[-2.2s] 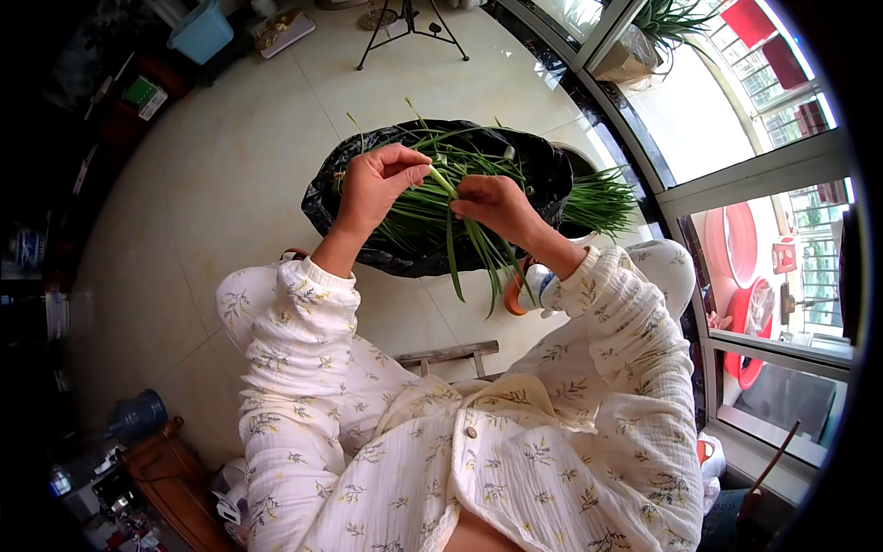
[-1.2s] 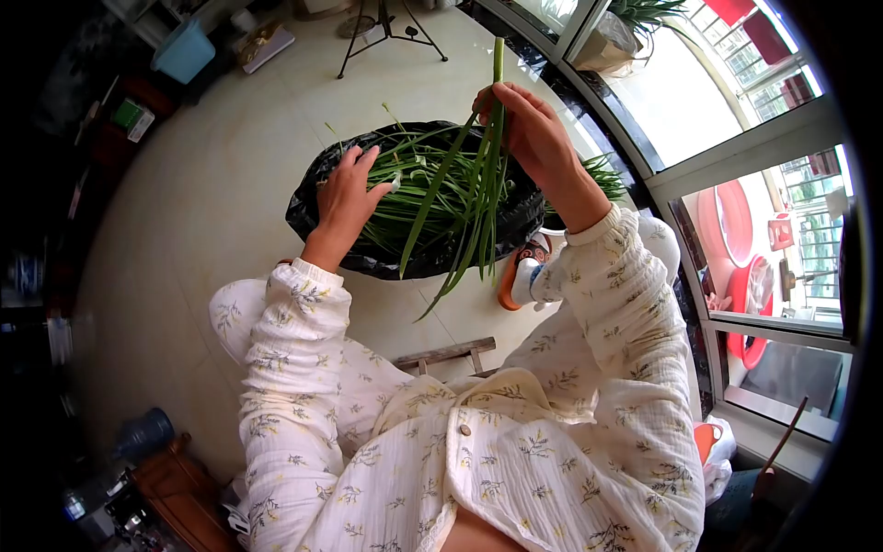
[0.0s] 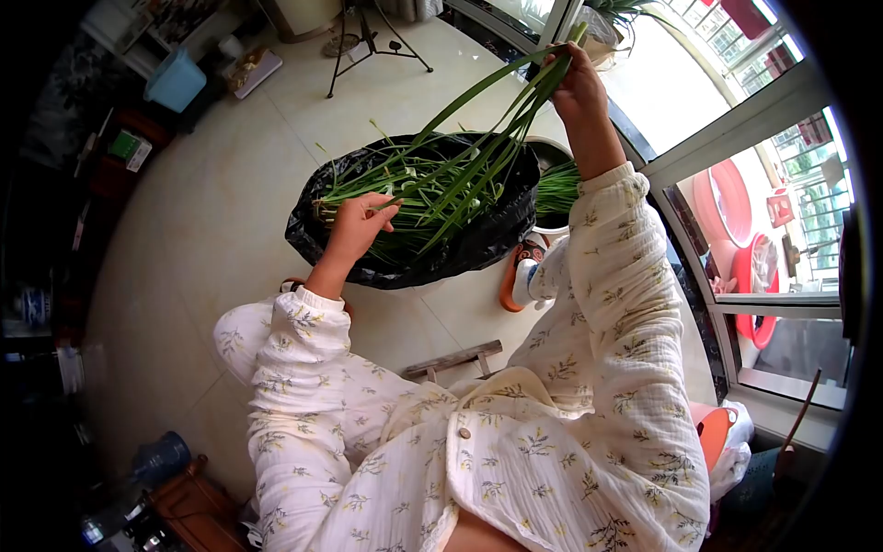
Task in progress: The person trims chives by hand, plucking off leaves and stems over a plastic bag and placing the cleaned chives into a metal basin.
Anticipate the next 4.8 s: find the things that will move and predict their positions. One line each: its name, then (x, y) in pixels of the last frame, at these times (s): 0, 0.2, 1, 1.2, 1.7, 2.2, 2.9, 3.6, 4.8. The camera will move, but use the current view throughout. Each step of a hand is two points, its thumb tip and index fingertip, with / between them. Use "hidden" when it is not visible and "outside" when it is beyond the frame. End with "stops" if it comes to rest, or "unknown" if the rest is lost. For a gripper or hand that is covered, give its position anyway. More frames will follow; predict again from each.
broad-leaved chive stalk: (499, 131) (493, 131) (497, 123) (505, 121) (507, 125) (505, 123) (510, 119) (502, 115) (434, 214)
left hand: (397, 209)/(398, 200) (414, 209)/(428, 211) (386, 190)/(392, 193) (392, 202)/(390, 201) (392, 204)/(378, 175) (374, 189)/(383, 190) (359, 183)/(370, 190) (414, 214)/(421, 218) (399, 198)/(410, 188)
right hand: (571, 44)/(559, 45) (560, 42)/(548, 43) (580, 45)/(569, 45) (591, 47)/(577, 45) (589, 49)/(577, 48) (589, 51)/(580, 50) (598, 55)/(587, 54) (586, 51)/(577, 47) (434, 151)/(425, 162)

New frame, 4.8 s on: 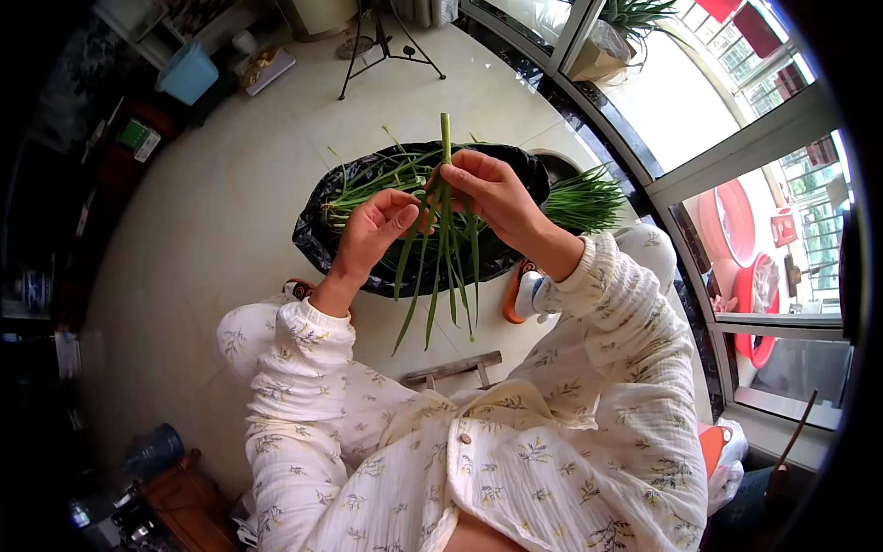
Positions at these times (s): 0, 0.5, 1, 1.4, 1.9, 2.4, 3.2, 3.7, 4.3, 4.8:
broad-leaved chive stalk: (446, 228) (424, 246) (427, 244) (442, 244) (438, 250) (431, 255) (631, 152) (594, 191) hidden hidden
left hand: (412, 210)/(423, 200) (428, 234)/(441, 248) (430, 241)/(442, 259) (444, 235)/(458, 225) (433, 236)/(460, 238) (435, 236)/(456, 233) (421, 242)/(428, 256) (342, 165)/(358, 176) (336, 157)/(348, 164) (332, 193)/(321, 200)
right hand: (449, 165)/(439, 175) (439, 165)/(423, 174) (438, 171)/(430, 183) (436, 175)/(439, 189) (437, 170)/(430, 180) (436, 176)/(437, 184) (698, 91)/(685, 84) (564, 187)/(562, 185) (532, 204)/(530, 198) (454, 131)/(454, 130)

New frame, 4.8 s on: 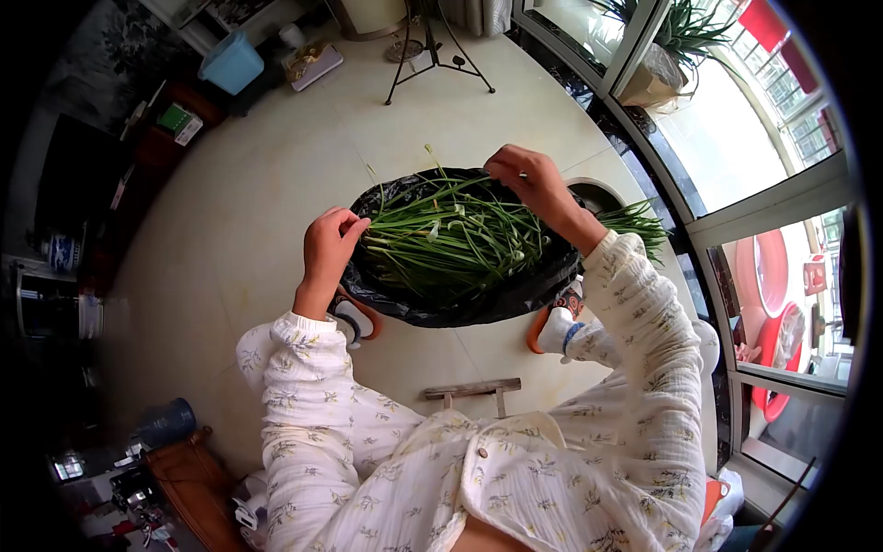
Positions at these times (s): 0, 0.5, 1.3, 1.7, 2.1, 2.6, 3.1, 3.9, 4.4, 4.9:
small bunch of chives: hidden hidden (445, 261) (453, 278) (457, 282) (451, 282) (462, 271) (486, 272) (470, 273) (480, 276)
left hand: (366, 221)/(354, 226) (355, 227)/(346, 232) (389, 216)/(402, 215) (437, 234)/(439, 228) (430, 226)/(438, 227) (429, 231)/(433, 228) (434, 235)/(436, 244) (418, 240)/(409, 229) (428, 229)/(434, 233) (404, 231)/(394, 227)
right hand: (497, 171)/(496, 169) (408, 255)/(403, 251) (428, 200)/(432, 198) (452, 250)/(457, 253) (454, 246)/(459, 252) (446, 251)/(447, 260) (451, 251)/(463, 251) (465, 241)/(470, 252) (451, 251)/(457, 255) (459, 235)/(445, 252)

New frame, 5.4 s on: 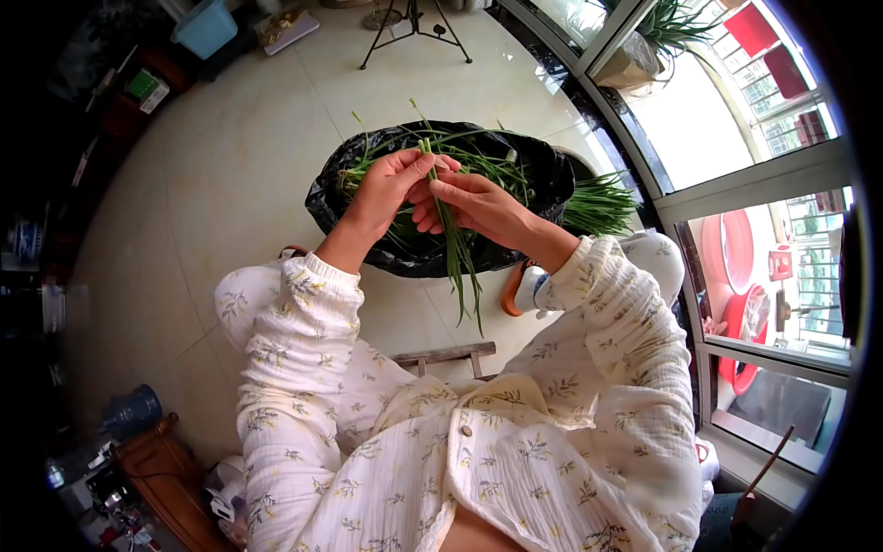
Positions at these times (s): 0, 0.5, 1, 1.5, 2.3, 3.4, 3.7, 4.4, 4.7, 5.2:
small bunch of chives: (450, 232) (481, 166) (507, 159) (519, 150) (517, 150) (593, 195) hidden hidden hidden hidden
left hand: (429, 152)/(451, 165) (445, 168)/(498, 210) (447, 178)/(489, 212) (445, 183)/(481, 207) (439, 177)/(444, 185) (433, 229)/(442, 202) (443, 208)/(450, 191) (408, 245)/(409, 239) (403, 253)/(404, 241) (390, 225)/(381, 222)
right hand: (438, 181)/(420, 197) (521, 81)/(493, 79) (564, 70)/(539, 64) (583, 63)/(561, 58) (588, 67)/(567, 61) (564, 194)/(562, 191) (547, 198)/(545, 194) (472, 127)/(470, 122) (364, 183)/(360, 180) (401, 68)/(411, 63)

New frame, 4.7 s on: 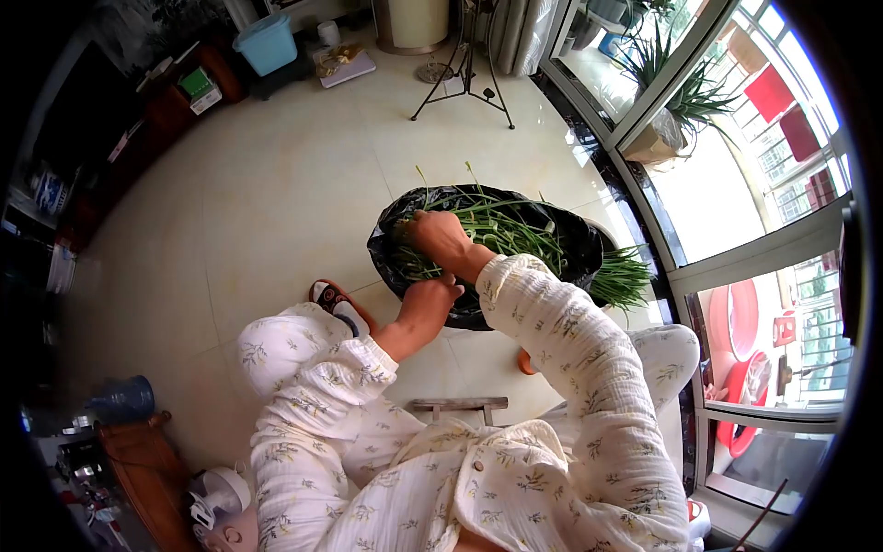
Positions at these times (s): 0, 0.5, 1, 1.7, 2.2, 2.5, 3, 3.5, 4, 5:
thin chive stalk: hidden (501, 212) (539, 275) (510, 301) (527, 313) (518, 300) (515, 293) (510, 304) (520, 309) (531, 316)
left hand: (448, 305)/(451, 294) (447, 278)/(440, 274) (469, 232)/(468, 235) (496, 262)/(495, 261) (474, 230)/(471, 229) (500, 244)/(501, 243) (504, 245)/(507, 248) (502, 243)/(505, 249) (503, 242)/(496, 248) (471, 237)/(463, 236)
right hand: (420, 235)/(416, 232) (500, 150)/(505, 146) (566, 169)/(558, 182) (503, 245)/(504, 255) (508, 271)/(510, 280) (518, 263)/(514, 271) (507, 262)/(504, 268) (511, 258)/(502, 270) (510, 259)/(503, 273) (513, 270)/(508, 284)

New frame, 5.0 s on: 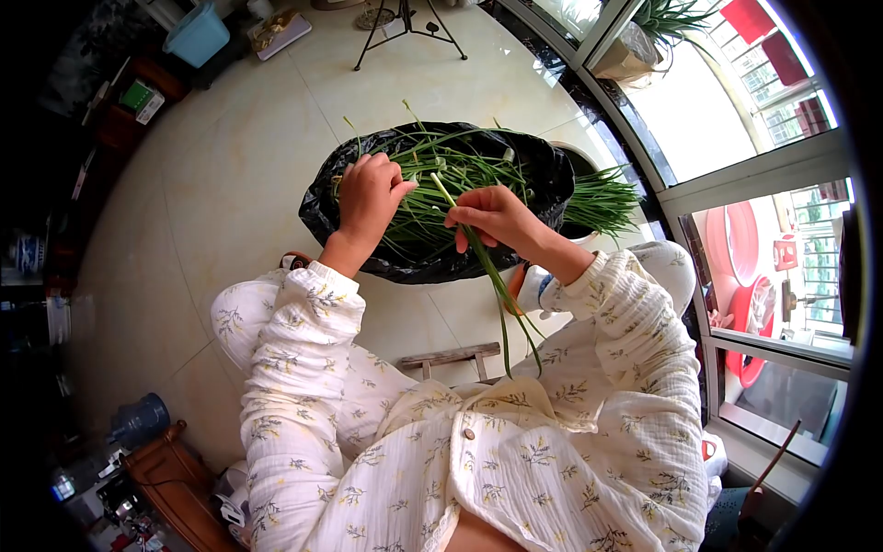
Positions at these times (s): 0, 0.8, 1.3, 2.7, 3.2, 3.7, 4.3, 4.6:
thin chive stalk: (486, 262) (473, 254) (475, 259) (543, 153) (666, 146) (584, 202) hidden hidden
left hand: (406, 181)/(396, 182) (442, 194)/(442, 198) (404, 177)/(389, 180) (462, 237)/(485, 260) (415, 190)/(423, 185) (388, 144)/(391, 139) (386, 144)/(386, 138) (364, 150)/(365, 142)
right hand: (455, 212)/(453, 227) (452, 216)/(450, 228) (455, 216)/(447, 232) (632, 78)/(609, 66) (627, 138)/(627, 138) (551, 206)/(550, 201) (547, 201)/(544, 192) (542, 208)/(537, 196)

